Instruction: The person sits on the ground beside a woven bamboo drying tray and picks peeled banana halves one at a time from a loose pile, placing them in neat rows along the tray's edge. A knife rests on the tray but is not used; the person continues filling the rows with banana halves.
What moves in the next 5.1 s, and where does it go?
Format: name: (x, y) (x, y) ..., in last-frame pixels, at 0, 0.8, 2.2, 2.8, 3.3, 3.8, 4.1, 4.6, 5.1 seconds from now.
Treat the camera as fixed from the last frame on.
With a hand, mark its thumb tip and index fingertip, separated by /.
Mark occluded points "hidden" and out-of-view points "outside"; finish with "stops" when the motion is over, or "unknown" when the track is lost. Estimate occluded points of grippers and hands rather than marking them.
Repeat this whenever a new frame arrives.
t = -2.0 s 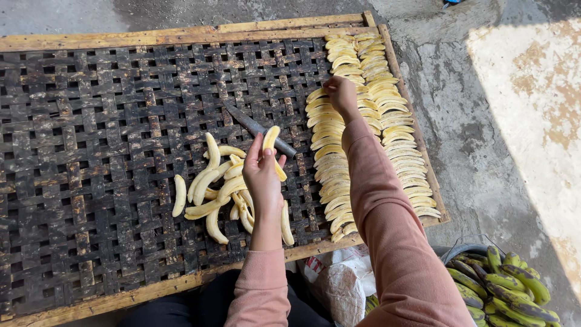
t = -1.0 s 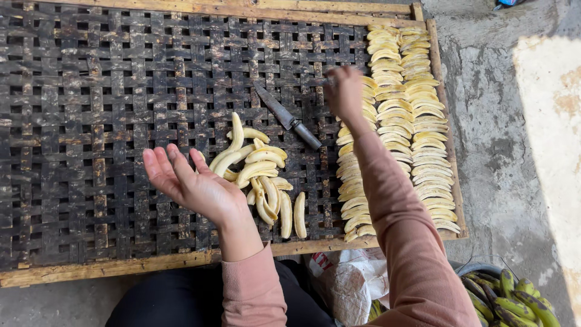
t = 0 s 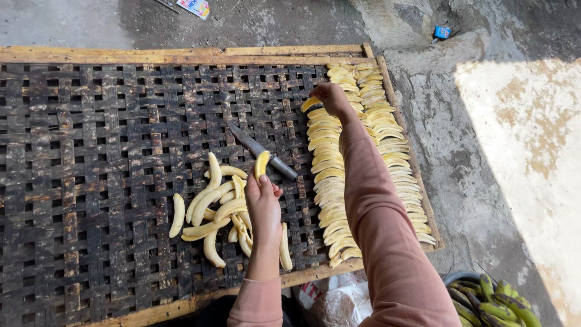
peeled banana half: (261, 163) (273, 168) (322, 98) stops
peeled split banana: (178, 215) (178, 215) (190, 197) (175, 213) (173, 215) (171, 216) (174, 214) (185, 215) (189, 212)
peeled banana half: (214, 173) (214, 173) hidden (218, 164) (247, 126) (272, 93) (314, 90) (323, 92) (323, 92)
left hand: (264, 176)/(266, 169) (272, 167)/(253, 155) (166, 191)/(153, 184) (137, 215)/(137, 214) (136, 220)/(132, 224) (145, 213)/(142, 212) (148, 206)/(143, 207) (164, 206)/(154, 205) (164, 203)/(155, 204)
right hand: (312, 94)/(308, 93) (283, 143)/(274, 142) (182, 186)/(159, 174) (194, 200)/(177, 194) (214, 178)/(205, 175) (285, 95)/(274, 87) (317, 81)/(311, 79) (239, 197)/(222, 183) (253, 203)/(242, 187)

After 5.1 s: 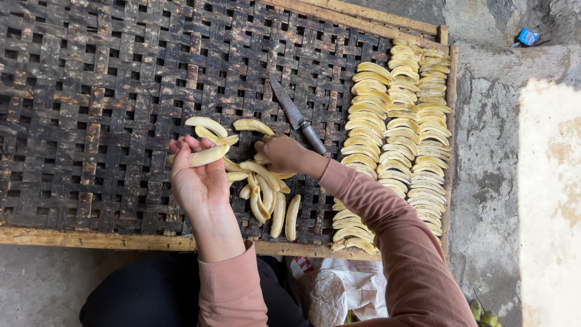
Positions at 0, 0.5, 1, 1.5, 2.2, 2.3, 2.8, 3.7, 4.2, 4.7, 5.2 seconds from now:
peeled split banana: (203, 157) (207, 166) (210, 173) (267, 171) (327, 162) (328, 150) (285, 120) (294, 128) (298, 129) (310, 133) (293, 129)
peeled banana half: hidden hidden hidden hidden (375, 98) (411, 70) (367, 63) (360, 68) (368, 66) (377, 65) (377, 65)
peeled banana half: hidden hidden hidden hidden hidden hidden hidden hidden hidden (321, 120) (367, 47)
left hand: (183, 144)/(173, 142) (183, 153)/(174, 149) (189, 157)/(179, 153) (265, 153)/(260, 145) (320, 144)/(323, 137) (310, 131)/(316, 126) (259, 106)/(265, 95) (267, 116)/(270, 104) (276, 114)/(277, 105) (322, 132)/(312, 114) (299, 116)/(292, 112)
right hand: (269, 167)/(262, 148) (254, 187)/(253, 164) (278, 182)/(286, 173) (284, 234)/(301, 207) (372, 111)/(368, 93) (396, 83)/(397, 66) (369, 67)/(366, 56) (350, 78)/(350, 67) (361, 58)/(359, 39) (319, 135)/(318, 121) (382, 48)/(383, 45)

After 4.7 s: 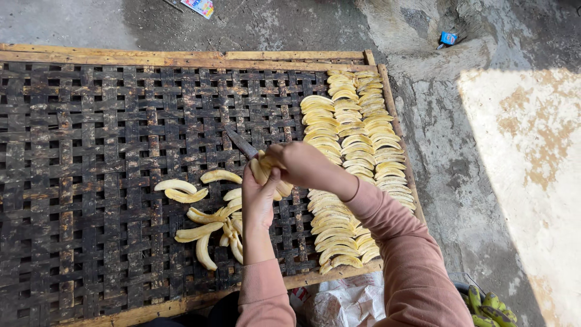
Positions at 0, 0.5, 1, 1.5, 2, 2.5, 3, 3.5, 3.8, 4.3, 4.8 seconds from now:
peeled split banana: (265, 173) (252, 172) (255, 164) (263, 164) (256, 173) (259, 163) (258, 159) (253, 170) (249, 163) (249, 162) (254, 162)
peeled banana half: (269, 160) (301, 86) (311, 90) (310, 90) (313, 87) (313, 87) (313, 87) (313, 87) hidden hidden hidden
peeled banana half: hidden (248, 159) (252, 150) (262, 150) (284, 97) (306, 83) (312, 80) stops
peeled banana half: hidden hidden hidden hidden (257, 168) (262, 157) (264, 151) (270, 107) (307, 74) (305, 77) (311, 79)
peeled banana half: hidden hidden hidden hidden hidden hidden hidden (255, 167) (256, 153) (256, 151) (270, 152)
left hand: (275, 169)/(265, 155) (253, 160)/(247, 157) (258, 155)/(249, 151) (268, 159)/(254, 152) (252, 163)/(241, 158) (250, 158)/(246, 146) (268, 154)/(255, 146) (255, 158)/(237, 153) (252, 150)/(246, 143) (254, 147)/(246, 140) (269, 150)/(256, 145)
right hand: (272, 172)/(268, 161) (314, 84)/(313, 82) (326, 91)/(316, 83) (320, 88)/(315, 86) (290, 105)/(282, 97) (311, 83)/(303, 74) (278, 162)/(267, 142) (282, 103)/(270, 99) (313, 67)/(305, 63) (315, 72)/(306, 71) (279, 147)/(265, 142)

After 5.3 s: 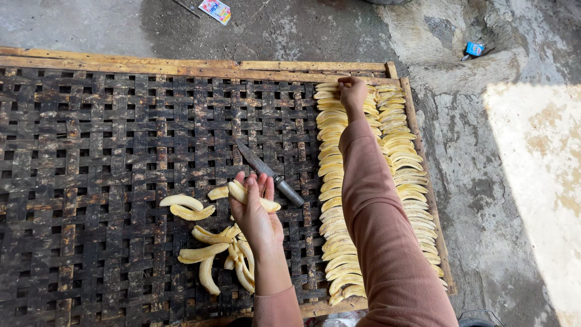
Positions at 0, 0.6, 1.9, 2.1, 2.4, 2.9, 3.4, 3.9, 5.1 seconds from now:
peeled split banana: (254, 197) (254, 199) outside outside outside outside outside stops
left hand: (250, 181)/(242, 174) (251, 182)/(244, 174) outside outside outside outside/(293, 322) (283, 323)/(265, 306) (272, 308)/(260, 292) (283, 307)/(273, 292)
right hand: (338, 78)/(337, 76) (309, 105)/(333, 95) outside outside outside outside outside/(311, 326) (289, 317)/(284, 308) outside/(278, 324)

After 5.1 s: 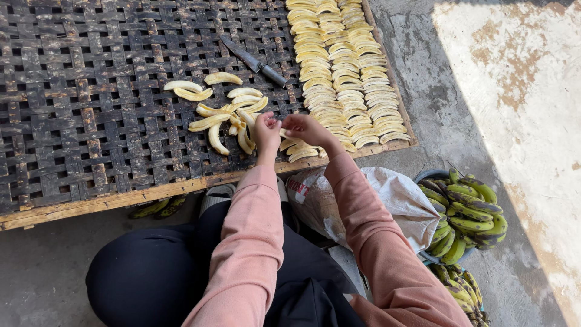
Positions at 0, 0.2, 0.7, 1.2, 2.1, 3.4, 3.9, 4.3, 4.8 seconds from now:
peeled banana half: (283, 132) (280, 122) (298, 130) (298, 130) (298, 130) (298, 130) (298, 130) (298, 130) hidden
peeled banana half: (247, 120) (247, 119) (248, 118) (248, 112) (279, 116) hidden (289, 115) (289, 115) hidden
peeled banana half: hidden hidden hidden hidden hidden (249, 124) (279, 92) (287, 106) (294, 107)
peeled banana half: hidden hidden hidden hidden hidden hidden (267, 124) (260, 122) (250, 121)
left hand: (281, 117)/(273, 109) (266, 107)/(253, 104) (249, 133)/(231, 130) (245, 108)/(242, 114) (283, 110)/(280, 106) (254, 126)/(251, 123) (253, 113)/(247, 113) (197, 30)/(189, 21) (175, 61)/(178, 61)
right hand: (283, 133)/(280, 127) (283, 123)/(279, 119) (254, 128)/(263, 119) (248, 120)/(248, 115) (281, 117)/(276, 107) (256, 124)/(254, 117) (272, 95)/(270, 90) (293, 101)/(291, 98) (255, 117)/(256, 112)

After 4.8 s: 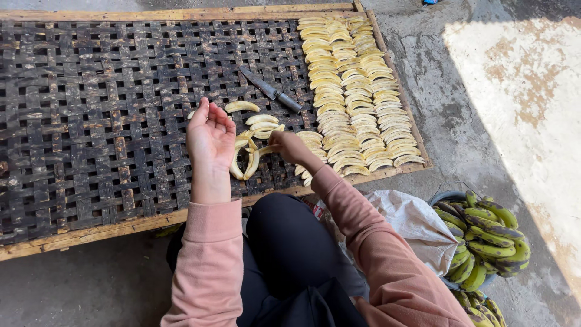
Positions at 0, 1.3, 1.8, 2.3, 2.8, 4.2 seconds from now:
knife with grey handle: (271, 91) (267, 86) (258, 81) (214, 119) (167, 160) (167, 160)
peeled banana half: (268, 149) hidden hidden (297, 124) (297, 124) hidden
peeled split banana: (262, 119) (262, 119) (262, 119) (262, 119) (262, 119) (249, 106)
left hand: (203, 103)/(205, 103) (160, 93)/(162, 89) (103, 107)/(106, 101) (122, 112)/(124, 108) (221, 134)/(217, 135) (257, 115)/(250, 104)
right hand: (272, 145)/(273, 141) (282, 102)/(287, 84) (249, 93)/(257, 99) (214, 126)/(205, 121) (300, 121)/(302, 117) (257, 109)/(249, 110)

